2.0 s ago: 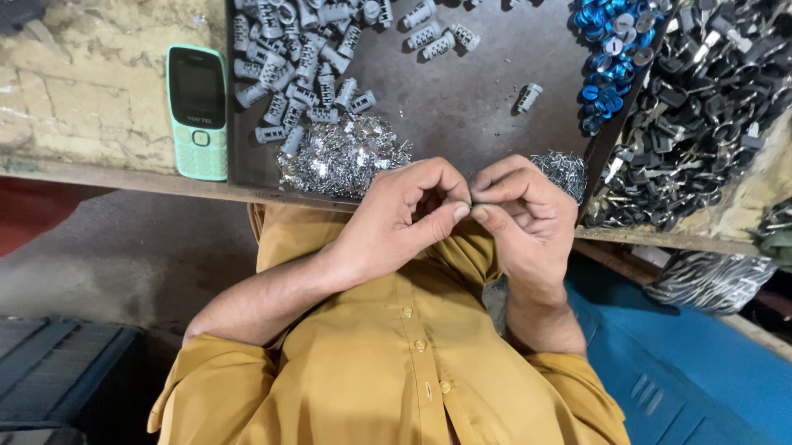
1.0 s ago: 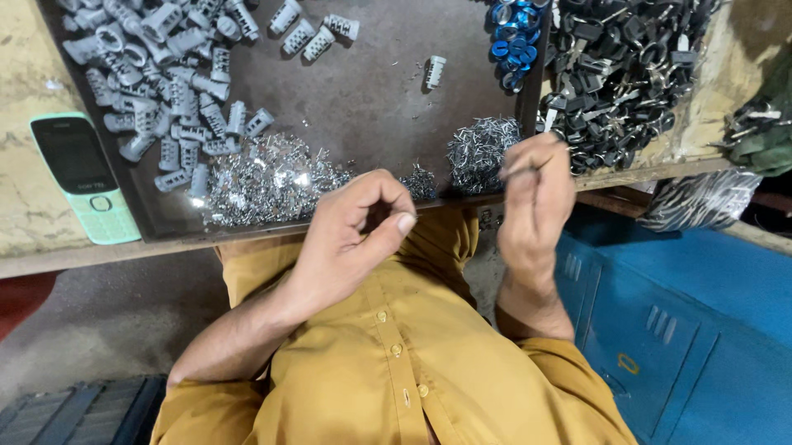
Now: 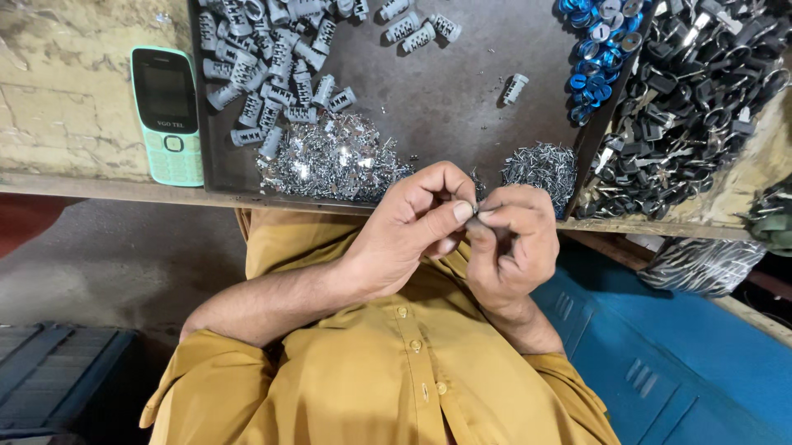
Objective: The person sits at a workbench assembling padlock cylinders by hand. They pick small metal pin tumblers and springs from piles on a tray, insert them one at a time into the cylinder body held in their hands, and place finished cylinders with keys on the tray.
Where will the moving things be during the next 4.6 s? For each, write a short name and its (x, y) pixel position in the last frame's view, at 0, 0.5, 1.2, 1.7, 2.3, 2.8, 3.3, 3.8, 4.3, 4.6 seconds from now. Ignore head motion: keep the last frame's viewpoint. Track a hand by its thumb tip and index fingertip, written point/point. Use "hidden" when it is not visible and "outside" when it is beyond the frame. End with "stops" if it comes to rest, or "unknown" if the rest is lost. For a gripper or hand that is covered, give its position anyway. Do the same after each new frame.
grey slotted lock cylinder: (514, 89) (514, 89) (510, 178) (479, 214) (467, 222) (468, 201) (460, 204) (452, 206) (443, 209) hidden
blue round lock cap: hidden hidden hidden hidden hidden hidden hidden (542, 131) (458, 206) (457, 202)
left hand: (469, 207)/(465, 210) (467, 208)/(463, 210) (458, 204)/(450, 205) (461, 209)/(452, 213) (459, 224)/(439, 219) (461, 222)/(465, 212) (420, 191)/(419, 182) (440, 201)/(434, 190) (449, 216)/(442, 206) (450, 218)/(452, 203)
right hand: (470, 213)/(489, 213) (482, 207)/(496, 193) (504, 195)/(519, 170) (478, 211)/(492, 199) (466, 210)/(487, 212) (457, 205)/(487, 207) (584, 79)/(616, 67) (551, 141)/(570, 127) (458, 213)/(459, 191) (428, 237)/(456, 204)

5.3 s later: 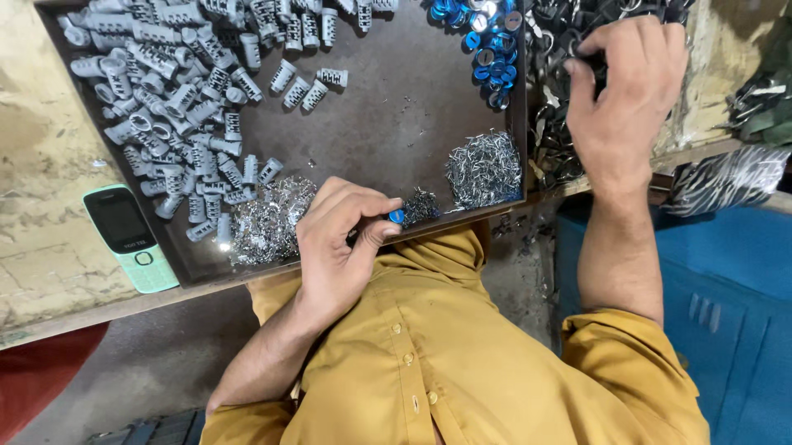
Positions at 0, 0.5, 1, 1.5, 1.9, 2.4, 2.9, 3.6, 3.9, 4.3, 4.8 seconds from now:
grey slotted lock cylinder: hidden hidden hidden (383, 221) (398, 159) (416, 86) (399, 41) stops
blue round lock cap: (397, 215) (393, 215) (391, 215) (396, 218) (412, 157) (430, 86) (409, 29) stops
black-headed keys on a ring: (584, 59) (612, 66) (633, 81) (441, 200) (423, 220) (463, 89) (428, 25) stops
left hand: (403, 223)/(391, 205) (401, 223)/(390, 206) (399, 222)/(388, 206) (395, 223)/(390, 206) (376, 230)/(376, 206) (362, 221)/(326, 185) (285, 217)/(269, 209) (360, 260)/(359, 256) (352, 232)/(346, 231) (345, 233)/(335, 232) (373, 229)/(373, 230)
right hand: (586, 74)/(591, 61) (623, 84)/(642, 51) (638, 81)/(640, 86) (446, 203)/(453, 180) (416, 226)/(424, 218) (457, 98)/(444, 84) (340, 164)/(316, 151) (356, 271)/(364, 253) (392, 169)/(397, 143) (401, 75)/(402, 73) (390, 215)/(393, 212)

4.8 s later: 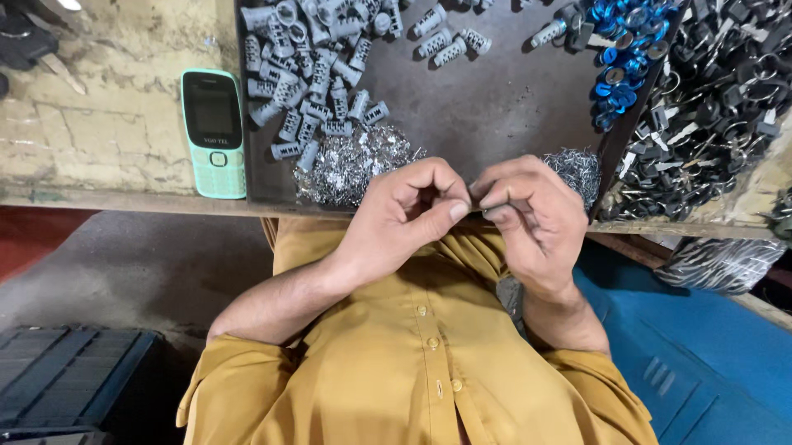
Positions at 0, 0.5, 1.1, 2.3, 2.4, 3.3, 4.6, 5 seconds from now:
grey slotted lock cylinder: (475, 41) (475, 41) (475, 41) (475, 41) (475, 41) (475, 41) (466, 43) (463, 163)
grey slotted lock cylinder: (449, 51) (449, 51) (449, 51) (449, 51) (449, 51) (449, 51) (445, 57) (411, 76)
grey slotted lock cylinder: (434, 42) (434, 42) (434, 42) (434, 42) (434, 42) (434, 42) (430, 39) (389, 52)
left hand: (460, 209)/(457, 210) (473, 223)/(470, 227) (464, 221)/(461, 220) (475, 219)/(469, 220) (480, 212)/(474, 214) (491, 210)/(491, 216) (446, 188)/(439, 194) (436, 181)/(430, 187)
right hand: (489, 201)/(488, 199) (486, 219)/(495, 214) (563, 207)/(575, 186) (562, 211)/(566, 210) (530, 222)/(536, 219) (495, 209)/(513, 214) (465, 55)/(468, 32) (468, 167)/(479, 145)

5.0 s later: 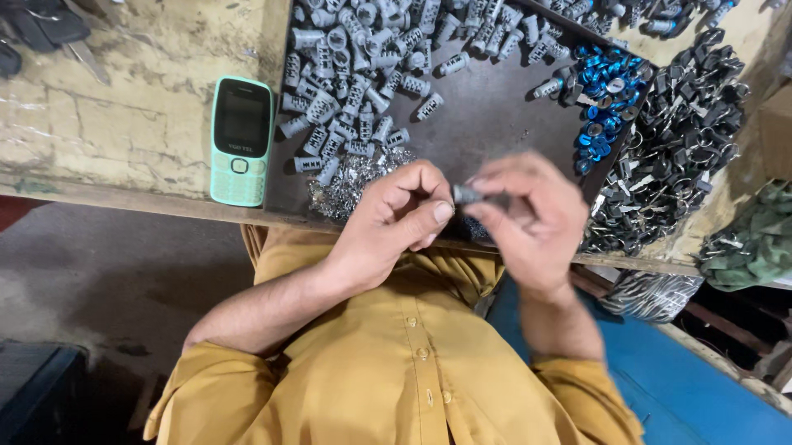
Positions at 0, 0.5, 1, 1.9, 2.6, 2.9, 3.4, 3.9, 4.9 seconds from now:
grey slotted lock cylinder: (469, 194) (474, 234) (472, 245) hidden hidden hidden hidden (478, 241) hidden
blue round lock cap: hidden hidden hidden hidden hidden hidden (603, 141) (484, 238) (471, 221)
left hand: (448, 209)/(440, 213) (458, 235)/(447, 234) (461, 246)/(449, 239) (461, 237)/(474, 226) (447, 221)/(450, 211) (447, 222)/(452, 216) (449, 221)/(453, 214) (475, 251)/(475, 243) (475, 227)/(470, 209)
right hand: (474, 198)/(487, 180) (473, 225)/(481, 218) (474, 237)/(483, 229) (454, 231)/(481, 220) (589, 133)/(599, 120) (588, 129)/(594, 119) (610, 140)/(616, 138) (482, 248)/(493, 229) (556, 115)/(578, 97)

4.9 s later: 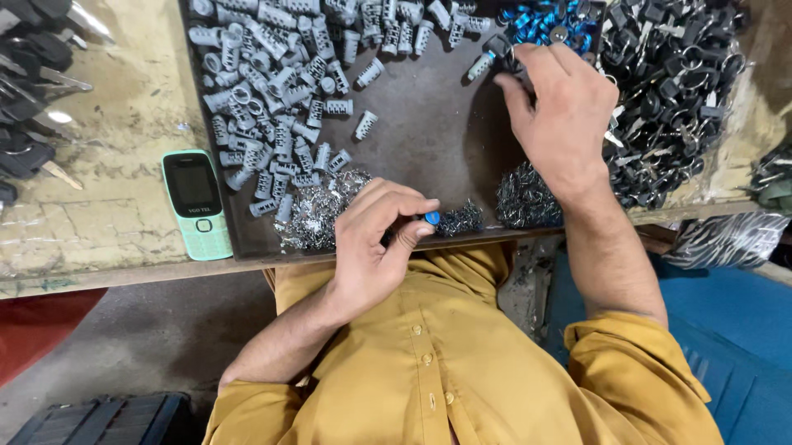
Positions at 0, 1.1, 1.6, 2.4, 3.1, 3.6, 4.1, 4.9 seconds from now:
grey slotted lock cylinder: (480, 66) (466, 278) (563, 145) hidden hidden hidden hidden hidden
blue round lock cap: (490, 56) (466, 279) hidden hidden hidden hidden hidden hidden
black-headed keys on a ring: (509, 53) (466, 254) (611, 100) hidden hidden hidden hidden hidden
blue round lock cap: (432, 218) (443, 246) hidden hidden hidden hidden hidden hidden
left hand: (436, 223)/(429, 206) (434, 247)/(443, 232) (433, 236)/(411, 194) (375, 202)/(373, 192) (360, 204)/(359, 196) (349, 197)/(343, 192) (314, 200)/(299, 186) (309, 207)/(295, 203)
right hand: (508, 82)/(521, 58) (466, 257)/(470, 243) (637, 120)/(661, 88) (532, 47)/(530, 25) (505, 47)/(505, 37) (480, 117)/(491, 87) (369, 237)/(359, 224) (345, 242)/(342, 224)

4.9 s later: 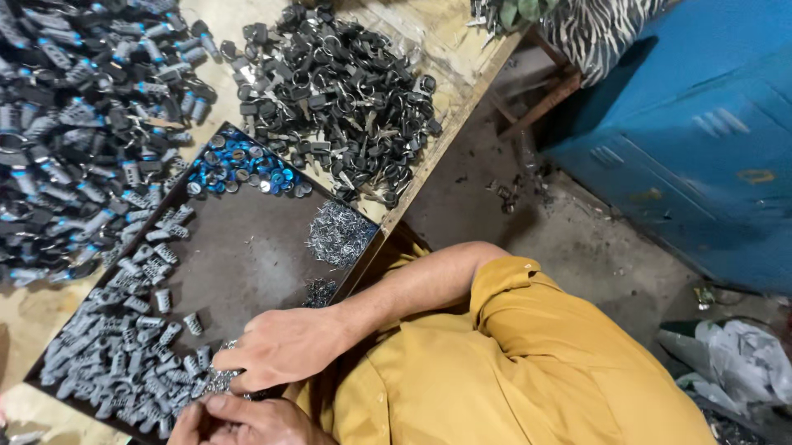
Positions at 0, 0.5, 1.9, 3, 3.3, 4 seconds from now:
left hand: (209, 400)/(198, 407) (224, 388)/(211, 394) (277, 335)/(271, 343) (292, 314)/(293, 317) (291, 313)/(295, 314) (296, 305)/(296, 308)
right hand: (257, 391)/(250, 380) (256, 375)/(239, 375) (296, 233)/(282, 228) (300, 304)/(299, 299) (300, 304)/(299, 297) (334, 240)/(311, 229)

